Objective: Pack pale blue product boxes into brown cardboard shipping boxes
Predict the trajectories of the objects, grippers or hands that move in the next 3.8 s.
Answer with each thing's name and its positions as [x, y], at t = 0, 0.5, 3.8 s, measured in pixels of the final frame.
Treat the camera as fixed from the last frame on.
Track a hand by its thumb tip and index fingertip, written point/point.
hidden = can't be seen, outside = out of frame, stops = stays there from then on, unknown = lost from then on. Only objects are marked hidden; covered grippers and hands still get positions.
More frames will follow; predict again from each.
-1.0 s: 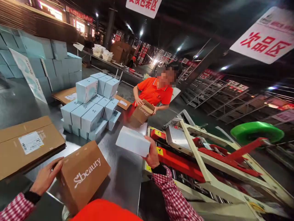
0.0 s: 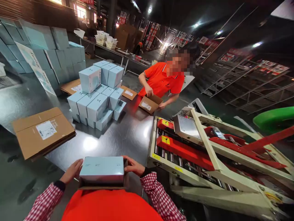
brown cardboard shipping box: [44, 131] [44, 131] [87, 166]
left hand: [81, 161]/[84, 161] [86, 181]/[88, 163] [71, 149]/[64, 141]
right hand: [125, 172]/[119, 160] [121, 175]/[117, 157] [108, 177]/[100, 168]

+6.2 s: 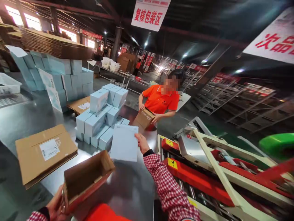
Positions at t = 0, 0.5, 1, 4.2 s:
pale blue product box: [124, 143] [113, 182] [105, 192] hidden
brown cardboard shipping box: [46, 152] [46, 152] [46, 152] [96, 185]
right hand: [134, 134]/[132, 134] [122, 192]/[119, 163] [129, 195]/[122, 177] [122, 163]/[121, 158]

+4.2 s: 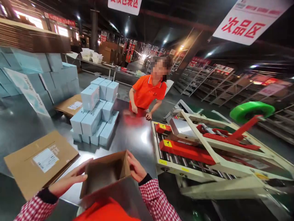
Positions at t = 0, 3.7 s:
pale blue product box: [90, 96] [110, 181]
left hand: [86, 173]/[92, 159] [100, 190]/[101, 172]
right hand: [127, 154]/[124, 149] [118, 177]/[122, 164]

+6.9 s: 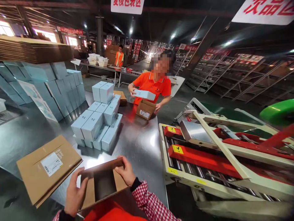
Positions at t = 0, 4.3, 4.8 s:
brown cardboard shipping box: [103, 185] [152, 131] [173, 135]
brown cardboard shipping box: [50, 166] hidden [48, 154]
right hand: [114, 168]/[116, 158] [144, 132]/[146, 128] [144, 152]/[146, 144]

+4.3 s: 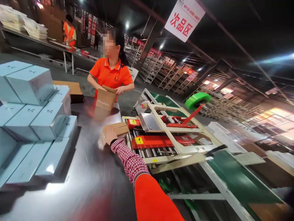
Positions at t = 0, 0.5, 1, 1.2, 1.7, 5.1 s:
brown cardboard shipping box: [114, 133] [135, 131] hidden hidden hidden hidden
pale blue product box: [53, 158] [53, 158] [53, 158] [53, 158] [53, 158] outside
right hand: [107, 135]/[108, 129] [108, 158]/[109, 147] outside outside unknown

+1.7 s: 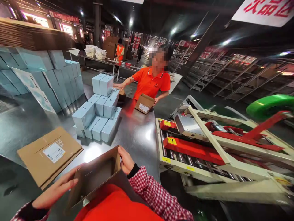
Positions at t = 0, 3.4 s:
brown cardboard shipping box: [96, 178] [101, 168]
pale blue product box: [109, 130] [101, 166]
left hand: [75, 177]/[82, 165] [84, 181]/[83, 172]

